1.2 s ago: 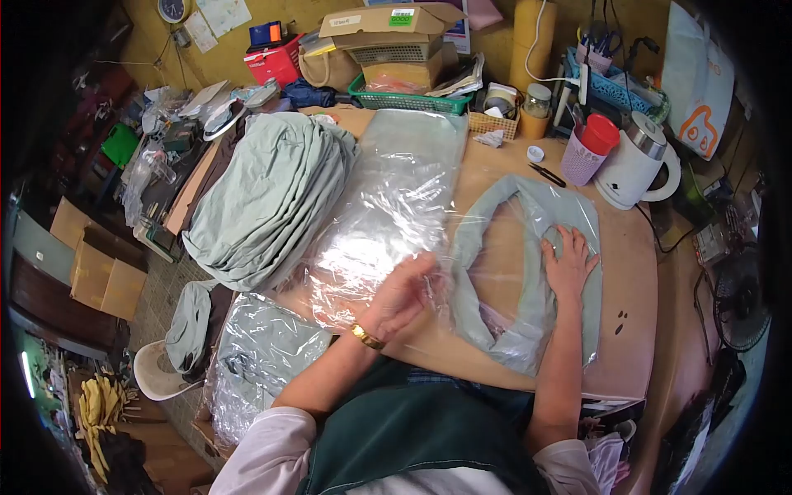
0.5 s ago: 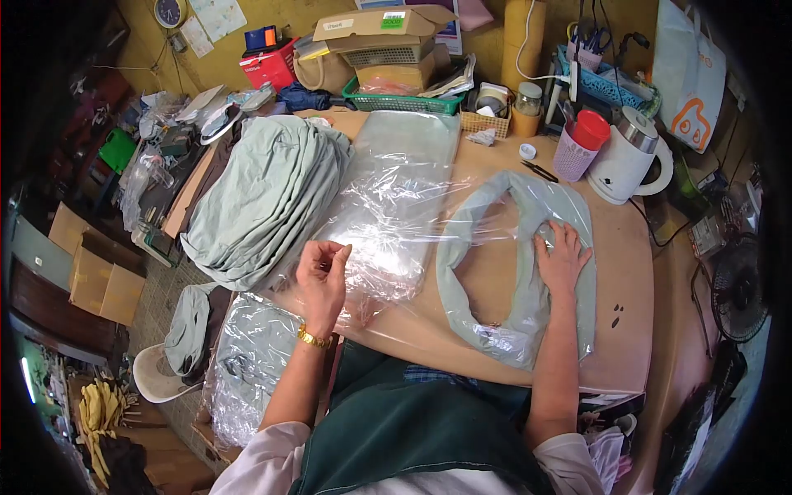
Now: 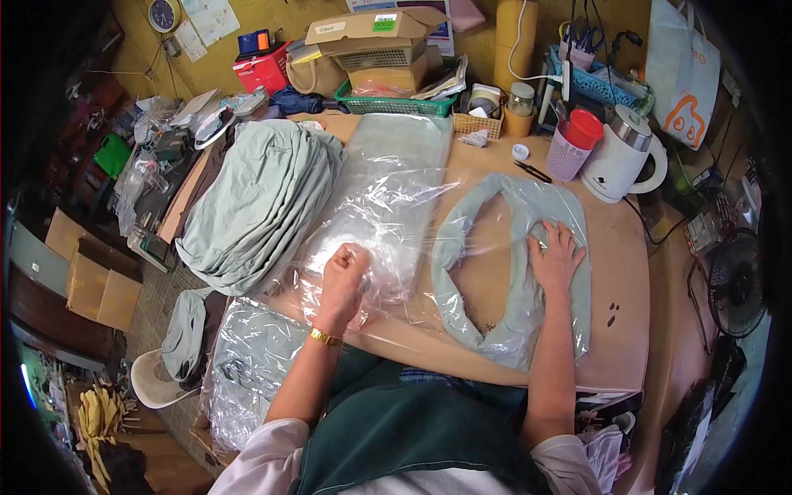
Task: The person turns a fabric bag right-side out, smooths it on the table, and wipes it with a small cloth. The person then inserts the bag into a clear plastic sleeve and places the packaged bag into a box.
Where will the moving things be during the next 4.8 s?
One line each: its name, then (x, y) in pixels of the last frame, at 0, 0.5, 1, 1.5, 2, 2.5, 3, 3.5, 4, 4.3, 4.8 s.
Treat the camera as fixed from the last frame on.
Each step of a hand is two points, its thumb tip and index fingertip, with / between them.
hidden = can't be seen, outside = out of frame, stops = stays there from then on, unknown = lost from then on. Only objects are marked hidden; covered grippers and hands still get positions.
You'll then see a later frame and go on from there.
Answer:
pale green fabric bag: (515, 272) (516, 275) (507, 275) (504, 282) (512, 273) (532, 263) (211, 340) (259, 364) (261, 364) (280, 356) (263, 357)
clear plastic sleeve: (480, 270) (482, 273) (480, 270) (474, 277) (468, 274) (479, 272) (201, 353) (254, 377) (254, 376) (270, 369) (256, 364)
left hand: (353, 246)/(357, 253) (402, 254)/(404, 217) (452, 254)/(429, 204) (393, 214)/(389, 193) (351, 235)/(323, 224) (373, 254)/(353, 234) (141, 403)/(138, 399) (240, 412)/(221, 412) (219, 384)/(205, 381) (250, 355)/(240, 349) (221, 249)/(214, 233)
right hand: (533, 240)/(548, 224) (541, 230)/(539, 220) (501, 221)/(510, 198) (499, 224)/(510, 199) (511, 207)/(516, 188) (564, 301)/(577, 280) (239, 335)/(211, 305) (294, 384)/(271, 361) (316, 380)/(303, 377) (294, 394)/(283, 386) (530, 187)/(537, 176)

